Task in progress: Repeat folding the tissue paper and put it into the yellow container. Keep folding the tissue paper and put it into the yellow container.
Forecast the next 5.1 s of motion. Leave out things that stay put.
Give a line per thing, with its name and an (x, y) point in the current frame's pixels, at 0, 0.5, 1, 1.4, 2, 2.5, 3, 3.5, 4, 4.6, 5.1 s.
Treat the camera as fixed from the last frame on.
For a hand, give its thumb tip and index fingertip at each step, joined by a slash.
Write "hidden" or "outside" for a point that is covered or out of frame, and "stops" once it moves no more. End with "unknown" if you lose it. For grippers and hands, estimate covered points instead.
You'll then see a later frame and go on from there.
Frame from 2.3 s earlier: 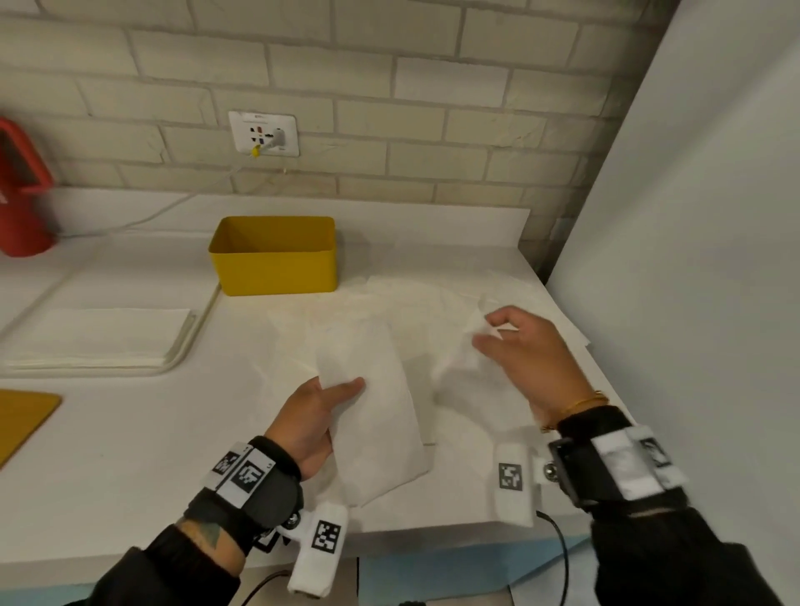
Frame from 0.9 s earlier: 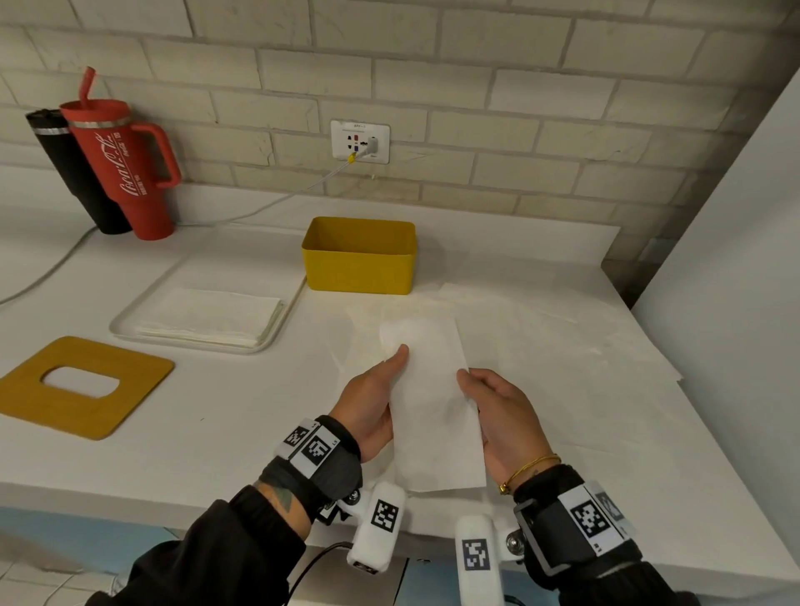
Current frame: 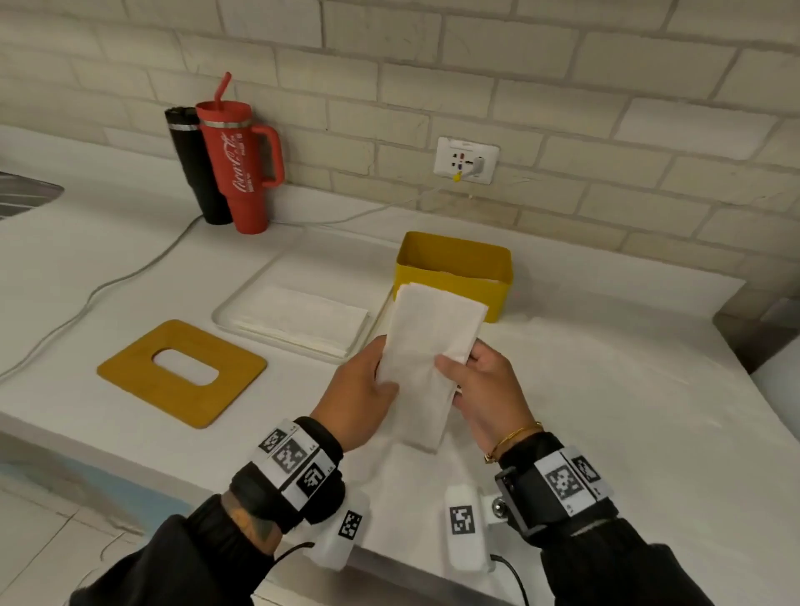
folded white tissue stack: (425, 360) (365, 326) (399, 306) (456, 249) (446, 278) (430, 268) (447, 271) stops
folded white tissue stack: hidden hidden hidden hidden hidden hidden hidden (509, 409) (509, 409) (591, 449) (614, 428)
left hand: (391, 382)/(409, 342) (337, 332)/(346, 306) (385, 252)/(379, 249) (417, 228)/(405, 238) (415, 260)/(406, 250) (404, 252)/(400, 259) (407, 242)/(398, 262) (457, 394)/(459, 392) (552, 513)/(586, 475) (587, 446)/(578, 448) (636, 398)/(626, 377)
right hand: (435, 361)/(429, 344) (378, 333)/(369, 317) (415, 320)/(413, 290) (506, 238)/(515, 223) (490, 259)/(486, 259) (435, 269)/(447, 291) (443, 244)/(455, 259) (553, 413)/(561, 412) (658, 569)/(651, 515) (639, 510)/(632, 444) (651, 419)/(639, 402)

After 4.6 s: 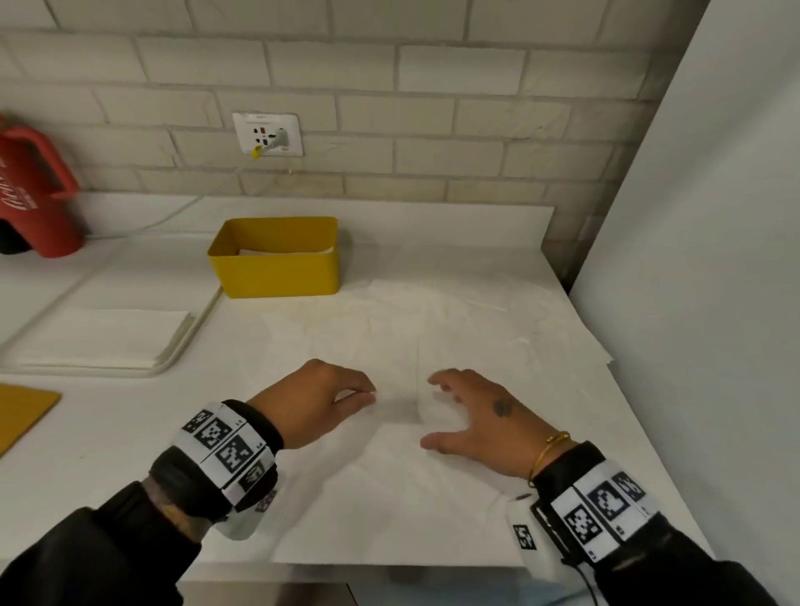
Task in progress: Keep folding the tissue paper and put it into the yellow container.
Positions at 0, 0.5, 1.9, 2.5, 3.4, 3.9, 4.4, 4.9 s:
folded white tissue stack: (400, 394) (403, 369) (316, 397) (314, 416) (321, 416) (313, 413) (317, 406) (336, 459)
white tissue sheet: hidden hidden (418, 362) (445, 375) (461, 378) (421, 386) (423, 366) (348, 389)
left hand: (373, 392)/(375, 396) (386, 336)/(379, 319) (279, 349)/(294, 346) (281, 368)/(297, 367) (293, 370)/(307, 366) (275, 368)/(293, 366) (282, 365)/(300, 362) (308, 366)/(328, 353)
right hand: (420, 438)/(424, 379) (412, 352)/(406, 339) (436, 354)/(446, 362) (488, 365)/(494, 358) (495, 357)/(511, 338) (422, 320)/(424, 320) (416, 332)/(423, 328) (351, 357)/(347, 341)

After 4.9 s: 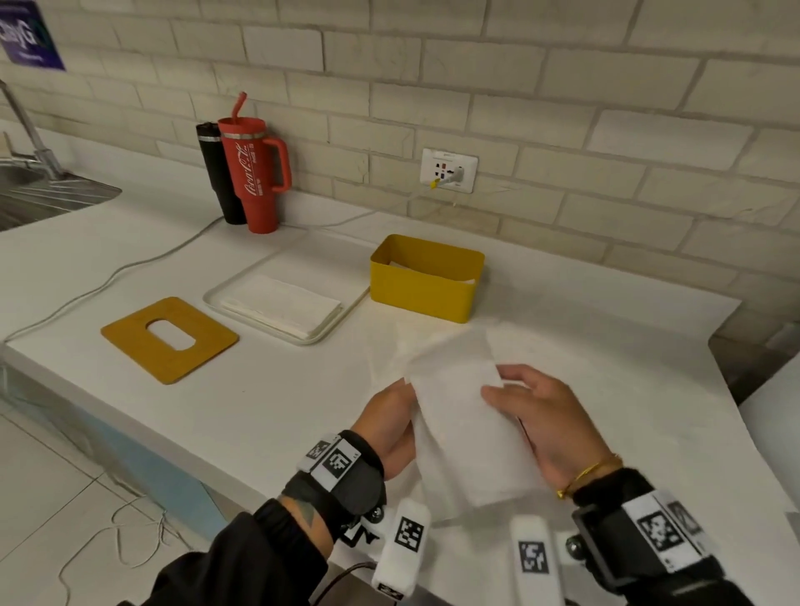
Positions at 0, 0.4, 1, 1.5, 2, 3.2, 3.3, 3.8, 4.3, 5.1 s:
folded white tissue stack: (435, 481) (454, 415) (447, 413) (430, 409) (407, 411) (428, 423) (436, 424) (424, 424) (409, 422) (419, 429)
white tissue sheet: (472, 419) (454, 415) hidden hidden hidden hidden hidden hidden hidden hidden
white tissue sheet: hidden hidden hidden hidden (561, 482) (583, 514) (585, 517) (563, 479) (540, 473) (501, 381)
left hand: (441, 384)/(460, 378) (407, 354)/(452, 366) (425, 367)/(447, 374) (434, 373)/(448, 365) (405, 374)/(413, 360) (427, 386)/(435, 376) (435, 387)/(444, 379) (426, 388)/(429, 374) (409, 386)/(419, 375) (405, 369)/(419, 372)
right hand: (485, 390)/(483, 373) (479, 391)/(472, 394) (473, 389)/(476, 396) (441, 446)/(438, 428) (632, 408)/(639, 419) (680, 520)/(686, 501) (672, 520)/(675, 502) (625, 435)/(635, 411) (580, 499)/(553, 474) (526, 379)/(527, 375)

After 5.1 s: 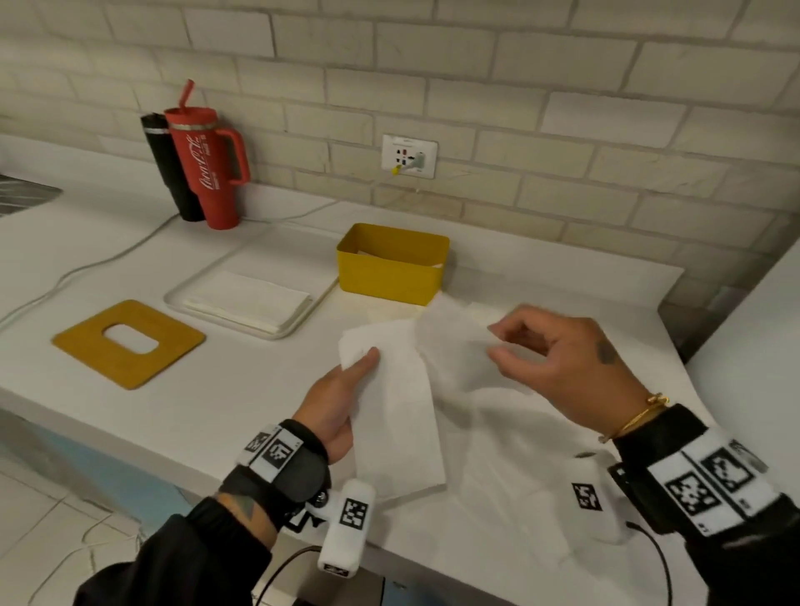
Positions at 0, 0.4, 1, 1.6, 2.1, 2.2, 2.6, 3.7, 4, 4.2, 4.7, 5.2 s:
folded white tissue stack: (394, 410) (411, 465) (414, 398) (405, 379) (395, 386) (395, 387) (395, 391) (384, 395) (387, 395) (390, 396) (423, 459) (411, 389)
white tissue sheet: (469, 356) (421, 372) (415, 400) hidden hidden hidden hidden hidden hidden hidden hidden hidden
white tissue sheet: hidden hidden hidden hidden (536, 387) (536, 387) (530, 376) (510, 395) (509, 393) (512, 377) (410, 366) (410, 385)
left hand: (377, 352)/(391, 355) (381, 345)/(404, 348) (387, 336)/(416, 351) (400, 335)/(417, 336) (388, 351)/(396, 338) (388, 355)/(397, 343) (392, 359)/(401, 349) (379, 361)/(388, 352) (381, 363)/(390, 353) (380, 361)/(393, 354) (397, 340)/(413, 349) (356, 325)/(410, 342)
right hand: (490, 351)/(491, 347) (437, 353)/(432, 353) (436, 368)/(428, 374) (423, 391)/(422, 382) (519, 415)/(518, 415) (577, 393)/(580, 395) (575, 384)/(576, 385) (533, 371)/(539, 385) (520, 376)/(530, 376) (519, 343)/(526, 332) (430, 356)/(425, 360) (430, 366)/(425, 369)

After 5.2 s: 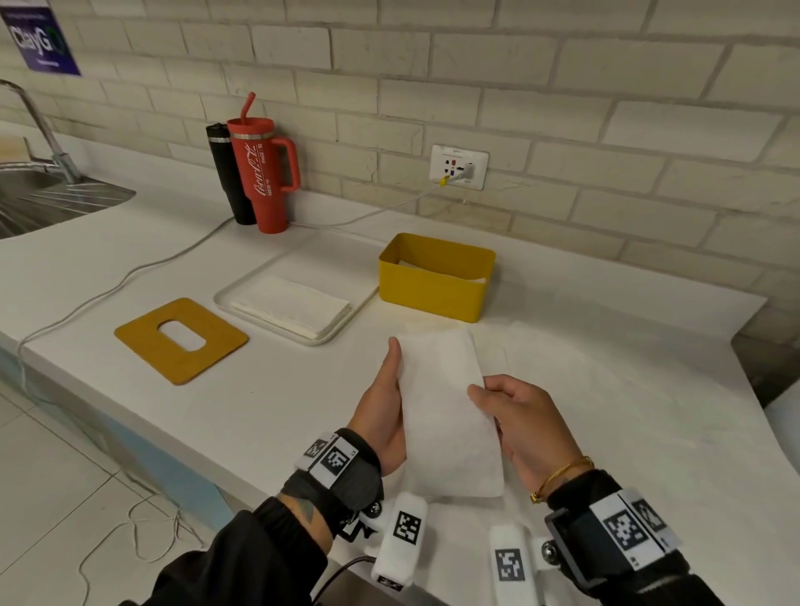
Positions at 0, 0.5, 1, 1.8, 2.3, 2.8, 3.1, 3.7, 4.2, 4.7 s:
folded white tissue stack: (448, 412) (443, 415) (435, 405) (407, 414) (412, 416) (417, 420) (419, 422) (450, 475) (454, 437) (449, 434)
white tissue sheet: hidden hidden hidden (546, 404) (582, 443) (563, 440) (556, 463) (499, 350) (454, 437) hidden
left hand: (394, 341)/(448, 362) (420, 358)/(447, 378) (435, 372)/(451, 371) (400, 376)/(409, 371) (405, 379)/(414, 375) (412, 384)/(422, 379) (415, 387)/(425, 382) (444, 400)/(456, 386) (412, 360)/(452, 379) (431, 377)/(454, 390)
right hand: (469, 389)/(463, 392) (466, 392)/(459, 394) (446, 406)/(449, 398) (564, 410)/(580, 414) (646, 441)/(656, 448) (555, 470)/(577, 473) (572, 435)/(587, 438) (537, 324)/(538, 298) (485, 396)/(475, 402) (481, 396)/(472, 401)

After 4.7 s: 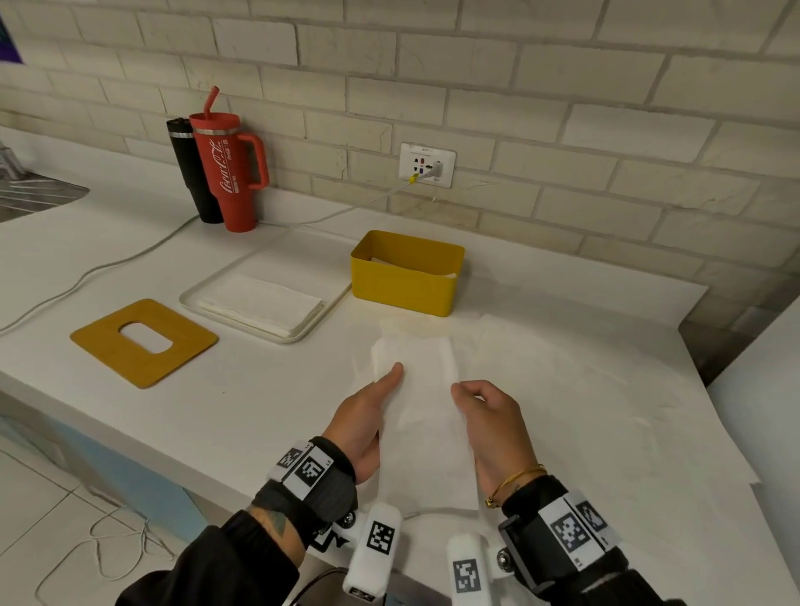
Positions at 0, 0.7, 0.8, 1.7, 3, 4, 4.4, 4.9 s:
folded white tissue stack: (422, 422) (399, 407) (392, 404) (389, 415) (374, 422) (401, 468) (405, 418) (400, 411)
white tissue sheet: hidden hidden (516, 406) (505, 418) (515, 430) (430, 356) (408, 412) (399, 411)
left hand: (404, 368)/(427, 380) (391, 366)/(402, 360) (380, 363)/(390, 355) (377, 373)/(388, 366) (365, 378)/(376, 373) (393, 385)/(409, 372) (376, 367)/(406, 376) (366, 353)/(401, 360)
right hand: (452, 384)/(444, 390) (433, 479)/(430, 464) (469, 462)/(466, 453) (504, 410)/(524, 423) (530, 394)/(531, 407) (454, 328)/(463, 274) (435, 385)/(443, 346) (435, 397)/(416, 364)

